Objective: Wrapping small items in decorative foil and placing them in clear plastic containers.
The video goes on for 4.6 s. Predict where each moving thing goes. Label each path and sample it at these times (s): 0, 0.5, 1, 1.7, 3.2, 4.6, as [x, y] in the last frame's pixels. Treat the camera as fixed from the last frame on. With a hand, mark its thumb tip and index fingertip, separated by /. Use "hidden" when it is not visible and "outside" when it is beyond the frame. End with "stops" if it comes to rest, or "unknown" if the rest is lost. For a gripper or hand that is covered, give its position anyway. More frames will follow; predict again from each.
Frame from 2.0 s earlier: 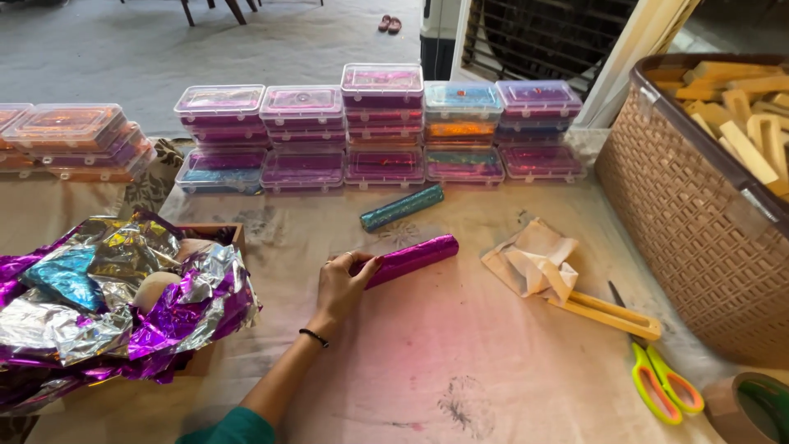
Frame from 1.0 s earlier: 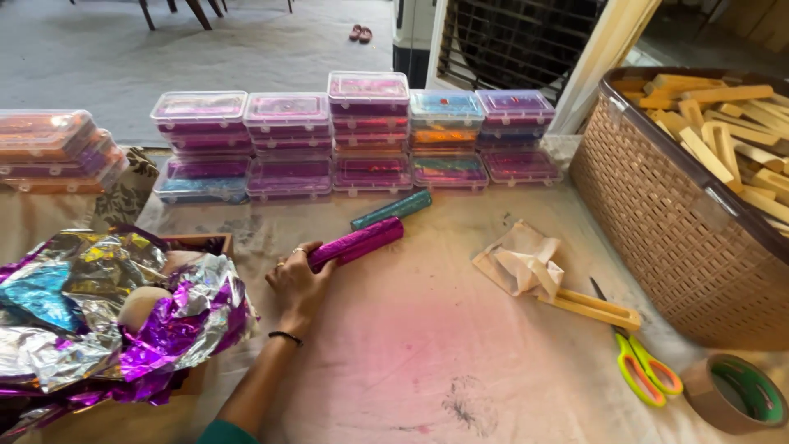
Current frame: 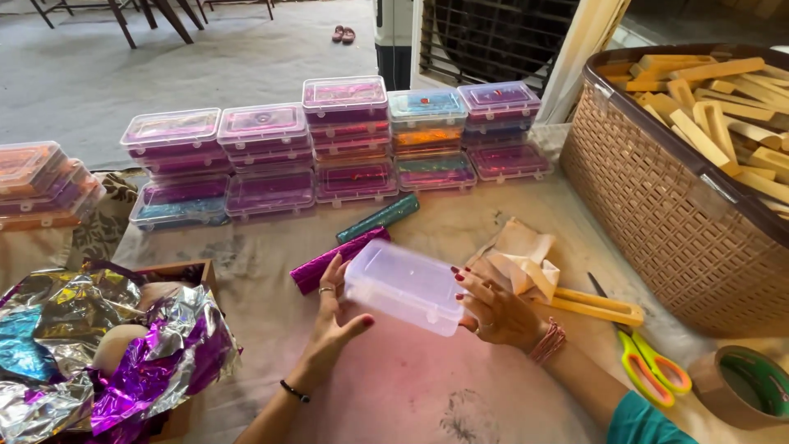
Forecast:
clear plastic hinged box: [406, 287] [405, 295] [427, 299] [431, 297] [433, 298] [429, 288]
beige wiping cloth: [517, 260] [517, 260] [517, 260] [497, 257] [434, 295] [523, 270]
left hand: [375, 317]/[344, 255] [373, 315]/[344, 260] [406, 328]/[370, 284] [422, 346]/[385, 282] [433, 336]/[385, 284] [380, 305]/[425, 306]
right hand: [458, 319]/[463, 297] [458, 319]/[465, 289] [467, 314]/[466, 273] [498, 287]/[485, 269] [453, 337]/[435, 298] [452, 324]/[449, 294]

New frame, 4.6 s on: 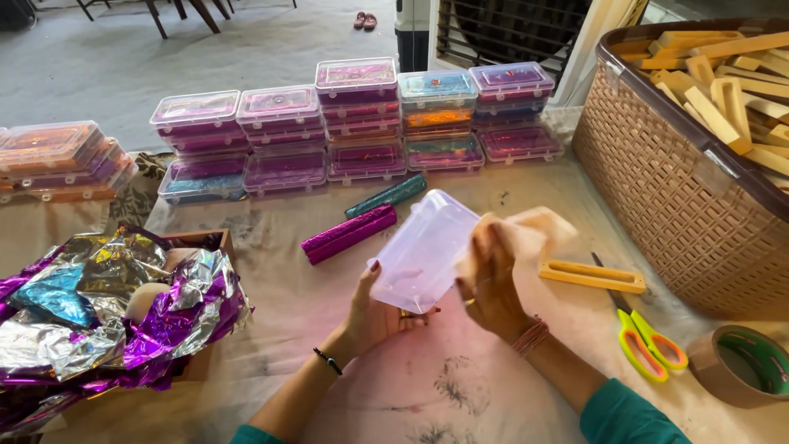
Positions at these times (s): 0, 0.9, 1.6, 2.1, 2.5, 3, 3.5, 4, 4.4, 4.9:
clear plastic hinged box: [424, 252] [409, 257] [411, 262] [441, 282] [451, 287] [444, 278] [457, 299] [459, 290] stops
beige wiping cloth: [518, 239] [453, 236] [452, 243] [510, 222] [498, 256] [510, 234] [442, 281] [438, 284] [458, 278] [435, 312]
left hand: [376, 264]/[421, 270] [416, 291]/[377, 244] [415, 297]/[368, 235] [436, 331]/[393, 246] [437, 341]/[393, 250] [435, 329]/[371, 242] [446, 359]/[406, 257] [442, 350]/[399, 257] [442, 346]/[400, 256] [443, 344]/[407, 262]
right hand: [446, 288]/[444, 259] [468, 274]/[458, 248] [474, 277]/[470, 258] [497, 256]/[510, 241] [455, 278]/[453, 260] [509, 252]/[505, 233] [461, 291]/[457, 267] [424, 325]/[413, 302] [471, 279]/[474, 260] [450, 314]/[441, 310]

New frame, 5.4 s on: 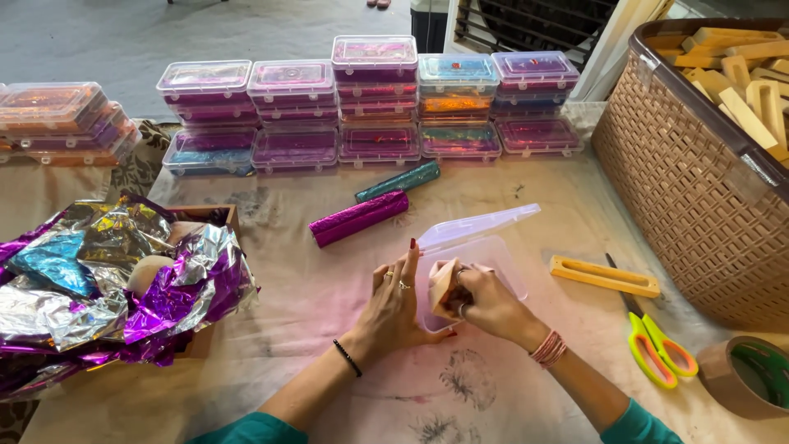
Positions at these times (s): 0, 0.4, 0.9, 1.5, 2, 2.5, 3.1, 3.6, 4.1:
magenta foil-wrapped bar: [359, 218] [359, 218] [359, 218] [359, 218] [367, 224] [371, 230] [373, 226] [373, 229] [361, 240]
clear plastic hinged box: [470, 281] [455, 273] [455, 274] [464, 285] [457, 257] [457, 250] [462, 249] [422, 251] [422, 251]
beige wiping cloth: [451, 285] [504, 253] [545, 241] [553, 243] stops
left hand: [453, 338]/[414, 247] [450, 331]/[392, 237] [441, 318]/[386, 229] [423, 302]/[394, 227] [361, 231]/[348, 214] [367, 245]/[357, 225] [367, 235]/[355, 222] [369, 233]/[363, 225] [362, 225]/[356, 223]
right hand: [460, 306]/[453, 289] [555, 221]/[557, 212] [525, 240]/[519, 225] [490, 251]/[492, 245] [495, 241]/[486, 230] [494, 236]/[486, 226] [504, 222]/[502, 209] [422, 263]/[431, 234] [388, 237]/[369, 221]

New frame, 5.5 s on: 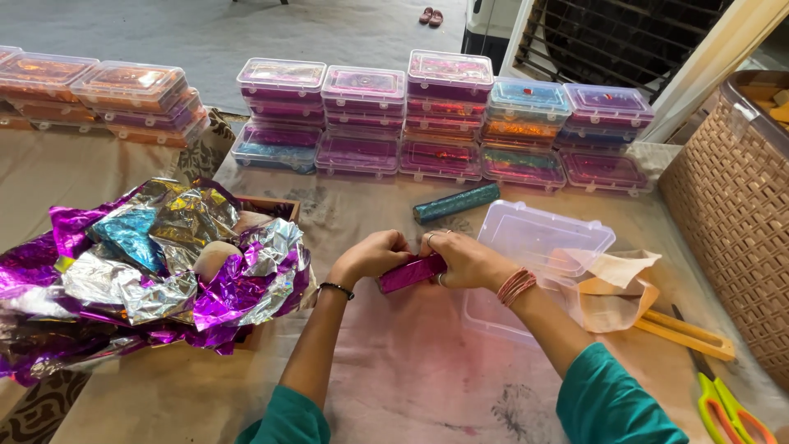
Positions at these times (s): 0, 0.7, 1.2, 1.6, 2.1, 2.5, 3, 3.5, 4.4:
magenta foil-wrapped bar: [413, 273] [414, 264] [419, 268] [417, 253] [543, 285] [516, 307] [508, 317] [506, 321] [509, 324]
teal foil-wrapped bar: [456, 202] [456, 202] [456, 202] [456, 202] [456, 202] [456, 202] [456, 202] [456, 202] [420, 232]
left hand: [407, 254]/[402, 254] [413, 260]/[412, 241] [413, 265]/[410, 241] [404, 254]/[405, 243] [499, 252]/[485, 217] [478, 257]/[474, 240] [455, 259]/[461, 241] [453, 257]/[461, 243] [411, 238]/[411, 236]
right hand: [438, 275]/[428, 257] [436, 265]/[419, 239] [446, 258]/[430, 252] [441, 249]/[421, 238] [575, 287]/[553, 277] [538, 297]/[525, 291] [518, 313]/[508, 309] [518, 315]/[505, 311] [524, 315]/[514, 309]

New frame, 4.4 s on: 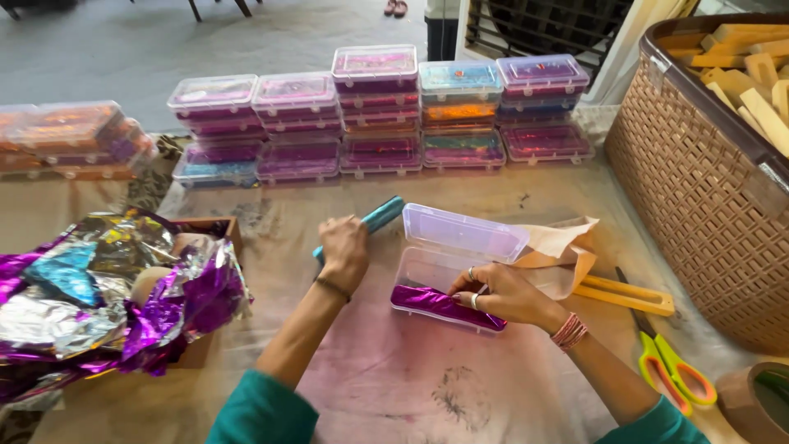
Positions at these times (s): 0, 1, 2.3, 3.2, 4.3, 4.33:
magenta foil-wrapped bar: [448, 308] [449, 316] [449, 306] [436, 273] stops
teal foil-wrapped bar: [360, 229] [430, 288] [447, 279] [427, 248] stops
clear plastic hinged box: [452, 284] [452, 284] [455, 286] [437, 254] stops
left hand: [356, 236]/[356, 234] [424, 280]/[431, 253] [409, 259]/[400, 230] [422, 287]/[368, 214] stops
right hand: [460, 298]/[453, 293] [458, 306]/[444, 278] [469, 280]/[459, 268] [510, 254]/[508, 253] [488, 270]/[493, 249] [489, 270]/[494, 248]

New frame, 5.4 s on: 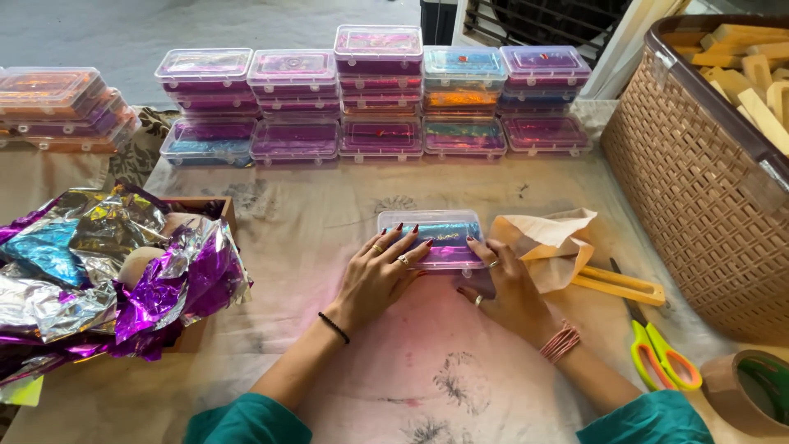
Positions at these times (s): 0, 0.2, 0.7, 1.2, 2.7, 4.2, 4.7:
magenta foil-wrapped bar: [432, 254] [426, 258] [399, 239] [306, 136] [240, 93] [309, 39] [309, 39]
teal foil-wrapped bar: [430, 231] [424, 235] [402, 218] [315, 115] [238, 71] [311, 22] [311, 22]
clear plastic hinged box: [430, 241] [425, 247] [406, 225] [330, 114] [248, 75] [310, 32] [310, 32]
left hand: [418, 273]/[425, 242] [423, 278]/[425, 246] [398, 257]/[409, 231] [309, 164]/[307, 139] [242, 121]/[235, 97] [374, 128]/[335, 98] [461, 246]/[445, 194]
right hand: [467, 282]/[470, 241] [464, 284]/[470, 247] [462, 284]/[473, 246] [466, 279]/[466, 250] [465, 279]/[464, 260] [470, 281]/[465, 259] [476, 287]/[473, 264]

